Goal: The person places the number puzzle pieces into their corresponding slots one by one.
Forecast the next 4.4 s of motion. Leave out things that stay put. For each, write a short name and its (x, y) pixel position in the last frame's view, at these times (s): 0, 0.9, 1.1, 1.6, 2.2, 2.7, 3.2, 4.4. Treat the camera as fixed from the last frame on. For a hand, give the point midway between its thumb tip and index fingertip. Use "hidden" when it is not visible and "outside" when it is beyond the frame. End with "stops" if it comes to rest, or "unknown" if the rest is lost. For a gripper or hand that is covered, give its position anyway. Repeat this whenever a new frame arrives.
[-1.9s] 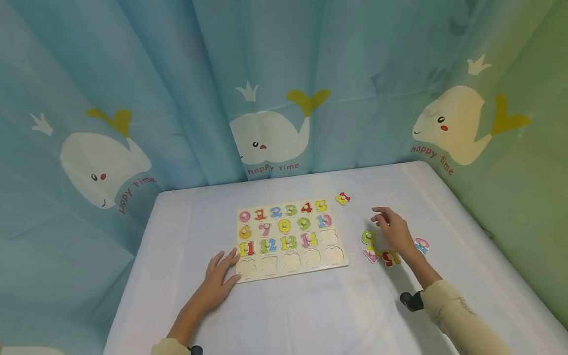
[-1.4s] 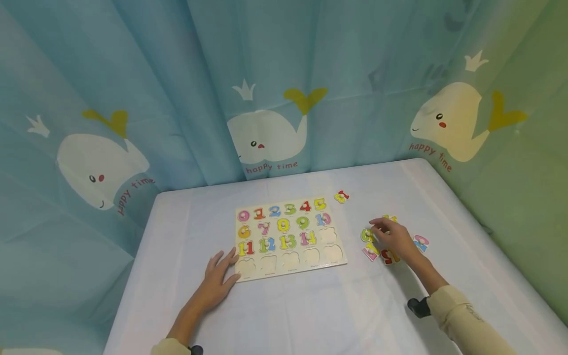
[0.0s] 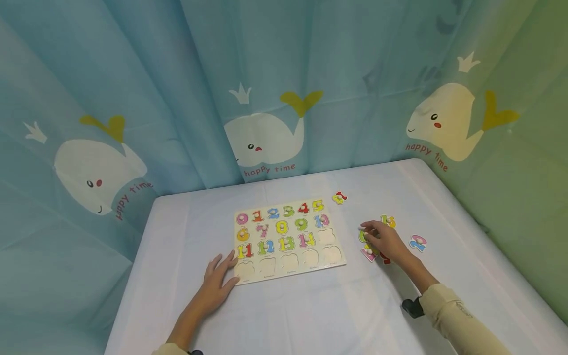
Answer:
orange and red number 15 puzzle piece: (386, 259) (386, 259) (386, 259) (386, 259) (386, 254) (359, 243) (331, 237) (326, 236)
right hand: (364, 232) (365, 227) (370, 227) (378, 238) (383, 253) (357, 242) (331, 234) (350, 225)

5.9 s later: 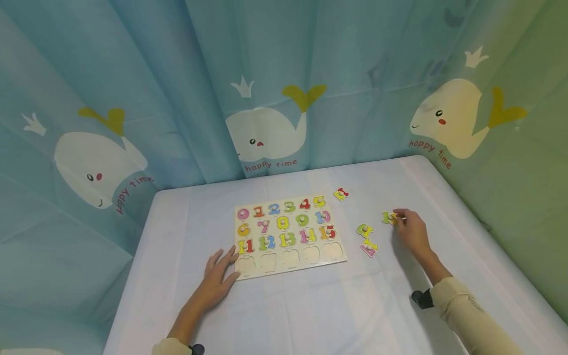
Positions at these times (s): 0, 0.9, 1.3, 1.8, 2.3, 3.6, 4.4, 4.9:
green and orange number 16 puzzle piece: (390, 218) (379, 216) (344, 224) (299, 246) (265, 264) (245, 264) stops
right hand: (398, 216) (380, 214) (345, 220) (298, 244) (263, 261) (242, 263) (276, 249) (338, 237)

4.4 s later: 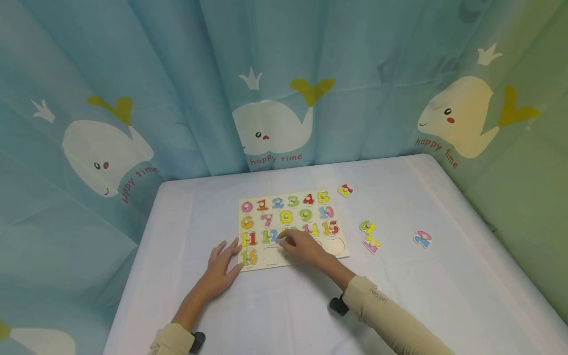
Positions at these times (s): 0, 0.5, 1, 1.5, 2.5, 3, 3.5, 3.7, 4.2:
yellow and pink number 17 puzzle piece: (372, 245) (372, 245) (373, 242) (371, 240) (362, 244) (337, 242) (302, 254) (291, 255) (269, 256)
right hand: (279, 243) (342, 233) (373, 243) (371, 241) (365, 241) (338, 240) (303, 251) (290, 253) (268, 252)

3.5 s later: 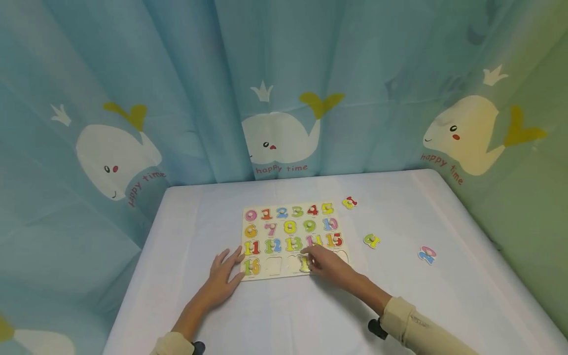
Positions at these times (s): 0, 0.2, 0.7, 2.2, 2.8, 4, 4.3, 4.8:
yellow and pink number 17 puzzle piece: (305, 264) (294, 265) (272, 265) stops
yellow and green number 19 puzzle piece: (372, 241) (372, 241) (372, 241) hidden (371, 239) (328, 256) (313, 259) (296, 260)
right hand: (306, 262) (293, 262) (271, 261) (358, 240) (371, 237) (328, 252) (312, 256) (294, 255)

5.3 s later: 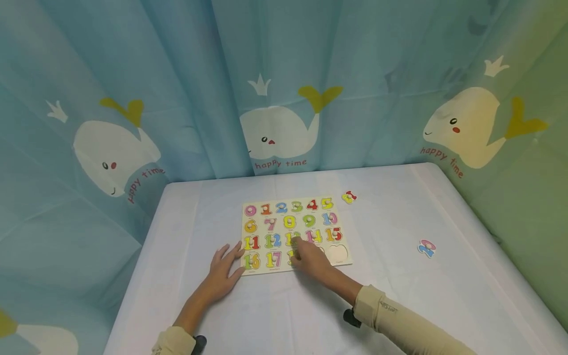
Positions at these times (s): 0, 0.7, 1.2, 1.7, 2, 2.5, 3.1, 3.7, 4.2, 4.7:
yellow and green number 19 puzzle piece: (293, 255) (292, 256) (292, 257) (292, 257) (292, 257) (292, 256) (326, 239) (363, 236) stops
right hand: (292, 251) (290, 254) (291, 252) (290, 252) (290, 253) (289, 254) (326, 237) (362, 224) (354, 196) (351, 193)

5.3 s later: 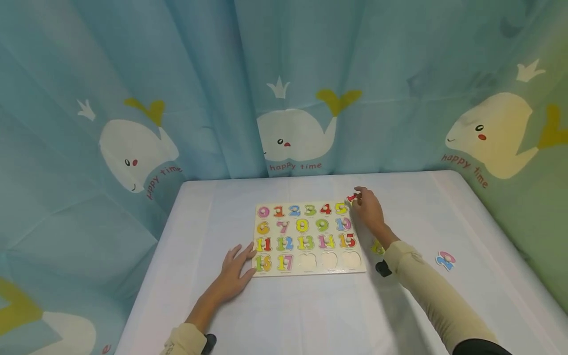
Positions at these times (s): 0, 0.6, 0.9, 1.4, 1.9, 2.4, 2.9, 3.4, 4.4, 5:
yellow and green number 19 puzzle piece: (378, 248) (378, 248) (378, 248) (378, 248) (378, 248) (378, 248) (378, 248) (379, 245) (355, 245) (329, 259)
red and yellow number 18 puzzle piece: (353, 200) (337, 209) (326, 222) (309, 245) (307, 259) stops
right hand: (356, 195) (334, 207) (322, 220) (307, 241) (304, 255) (303, 259) (329, 245) (372, 240) (355, 243) (326, 257)

